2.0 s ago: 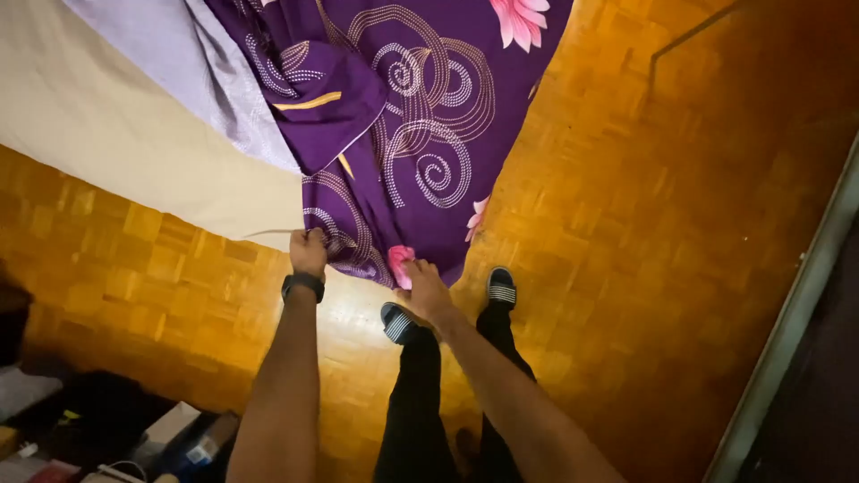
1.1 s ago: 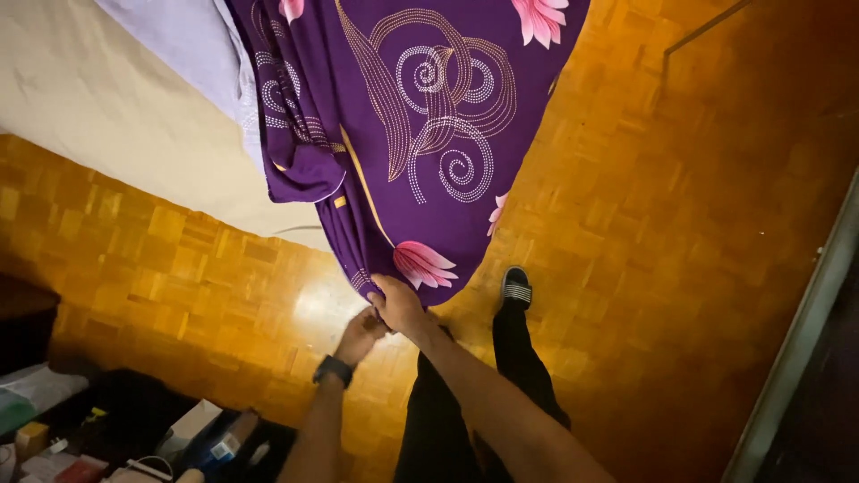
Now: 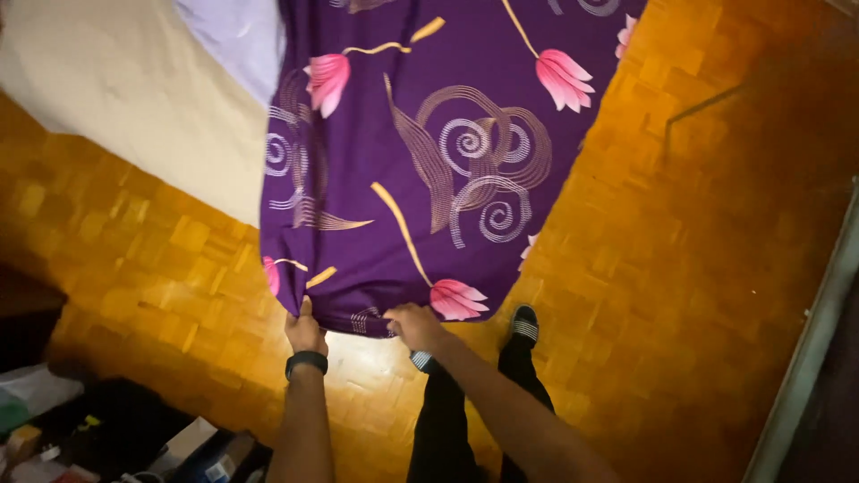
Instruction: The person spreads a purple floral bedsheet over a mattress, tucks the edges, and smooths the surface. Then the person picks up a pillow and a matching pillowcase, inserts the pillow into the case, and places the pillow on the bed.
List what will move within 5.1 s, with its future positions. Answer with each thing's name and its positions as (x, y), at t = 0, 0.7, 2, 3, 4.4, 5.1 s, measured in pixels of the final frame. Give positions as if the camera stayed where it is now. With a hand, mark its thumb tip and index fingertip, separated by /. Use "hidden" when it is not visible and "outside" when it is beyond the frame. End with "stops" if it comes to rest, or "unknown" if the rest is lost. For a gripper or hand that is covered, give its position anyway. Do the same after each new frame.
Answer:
purple floral bedsheet: (416, 154) (474, 101) (418, 126) (23, 150) outside outside
left hand: (308, 292)/(301, 293) (358, 276)/(350, 259) (238, 128)/(254, 147) outside outside outside
right hand: (388, 325)/(383, 319) (388, 209)/(390, 191) (289, 221)/(288, 207) outside outside outside

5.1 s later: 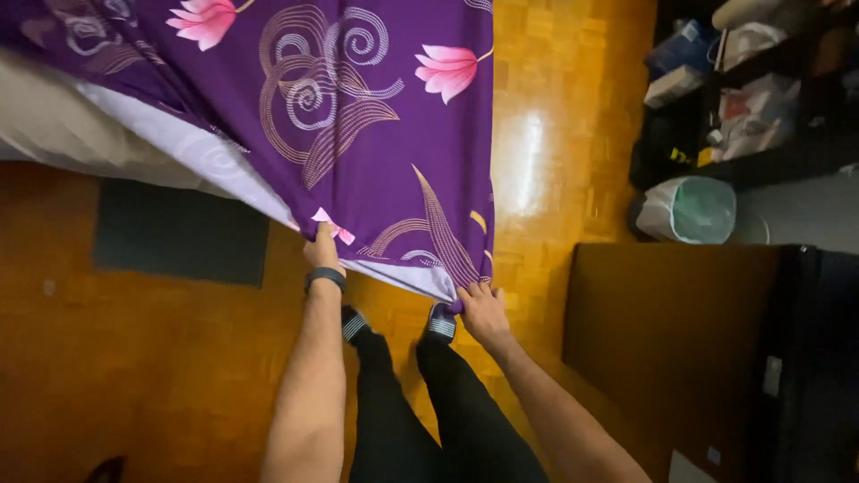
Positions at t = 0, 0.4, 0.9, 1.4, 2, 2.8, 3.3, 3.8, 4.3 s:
purple floral bedsheet: (329, 114) (318, 135) (285, 148) (293, 139) (259, 96) outside outside outside outside
left hand: (336, 224)/(328, 225) (338, 252)/(328, 245) (332, 323)/(320, 322) (355, 297)/(357, 292) (222, 328)/(225, 316) outside outside outside outside
right hand: (462, 311)/(457, 293) (438, 312)/(437, 304) (394, 319)/(393, 308) (322, 281)/(314, 262) (253, 231)/(251, 222) (47, 97)/(56, 72) (86, 87)/(92, 83) outside outside

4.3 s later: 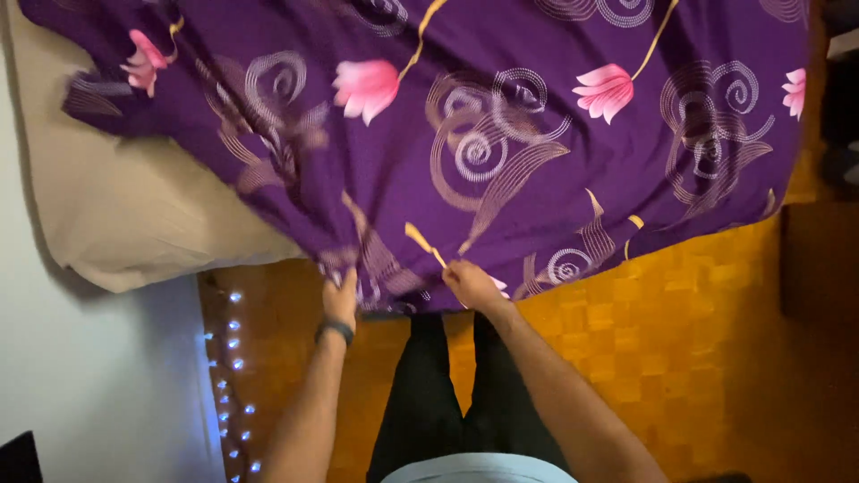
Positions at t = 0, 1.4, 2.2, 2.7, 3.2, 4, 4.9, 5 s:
purple floral bedsheet: (470, 134) (408, 159) (302, 111) (193, 90) (152, 54) (138, 100) (90, 100) (111, 102)
left hand: (364, 261)/(345, 270) (232, 285)/(224, 279) (154, 201)/(162, 198) outside/(8, 202) outside outside/(10, 235) (11, 252)/outside outside
right hand: (442, 282)/(447, 279) (289, 306)/(288, 294) (204, 226)/(206, 212) (131, 264)/(135, 258) (132, 249)/(131, 243) (46, 253)/(74, 228) outside (6, 186)/(24, 143)

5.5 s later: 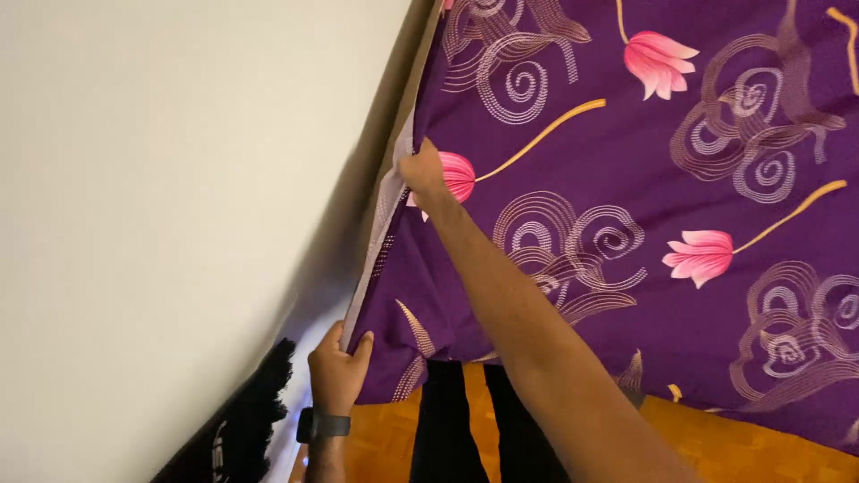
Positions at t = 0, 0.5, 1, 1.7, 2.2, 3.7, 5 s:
purple floral bedsheet: (631, 201) (601, 201) (583, 208) (598, 207) (638, 226) (608, 281) (569, 279)
left hand: (367, 335)/(363, 324) (319, 341)/(328, 335) (299, 369)/(315, 379) (373, 284)/(358, 278) (354, 287)/(345, 293) (403, 327)/(397, 319) (431, 287)/(410, 270)
right hand: (405, 159)/(406, 139) (405, 132)/(413, 125) (365, 174)/(375, 159) (498, 308)/(513, 294) (624, 360)/(615, 368) (584, 389)/(580, 383) (595, 358)/(592, 337)

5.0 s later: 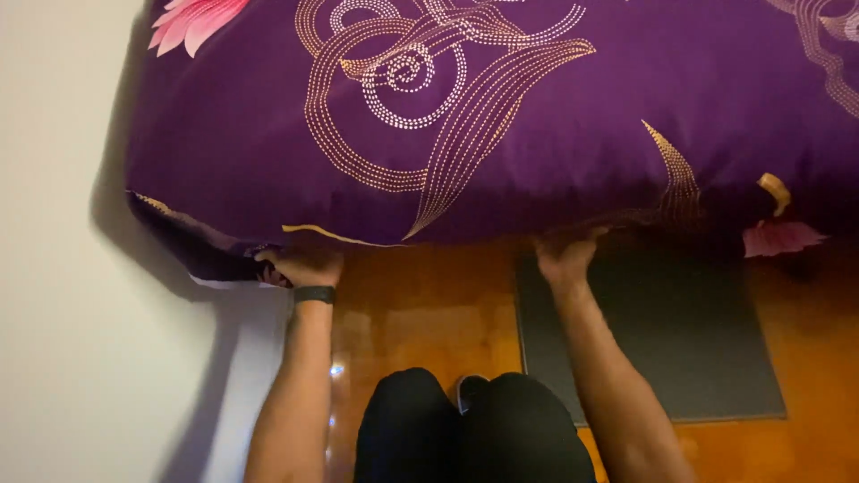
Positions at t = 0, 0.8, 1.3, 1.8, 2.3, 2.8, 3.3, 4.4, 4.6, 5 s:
purple floral bedsheet: (497, 121) (477, 95) (500, 102) (522, 71) stops
left hand: (322, 245)/(282, 232) (207, 223)/(225, 197) (198, 238)/(212, 215) (256, 387)/(250, 352) outside outside outside outside outside outside
right hand: (604, 206)/(579, 178) (615, 172)/(603, 151) (629, 203)/(613, 188) (703, 324)/(675, 319) unknown

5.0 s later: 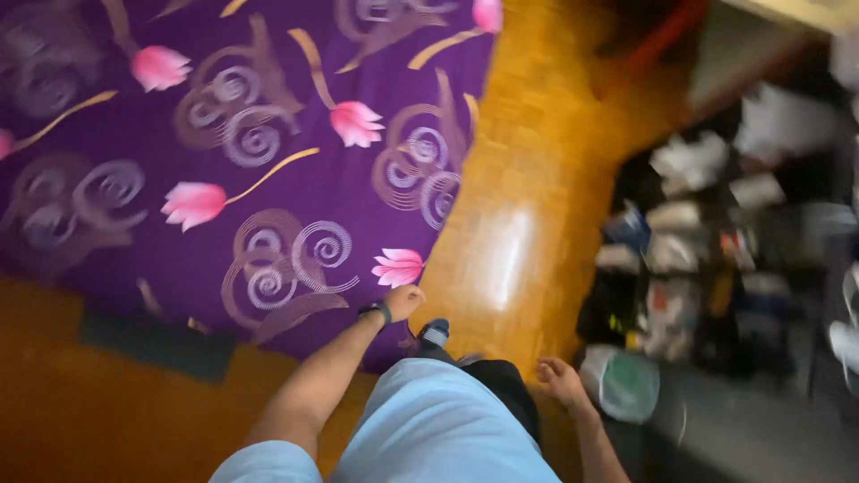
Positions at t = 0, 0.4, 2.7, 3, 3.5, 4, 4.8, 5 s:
purple floral bedsheet: (248, 161) (248, 161) (248, 161) (248, 161) (353, 77) (356, 63) (342, 53) (336, 56)
left hand: (422, 296)/(424, 301) (394, 310)/(395, 314) unknown
right hand: (543, 362)/(538, 359) (541, 251)/(536, 250) (498, 137)/(506, 139) (515, 65)/(516, 65) (516, 8)/outside outside (528, 31)/(517, 20) (560, 16)/(549, 11)

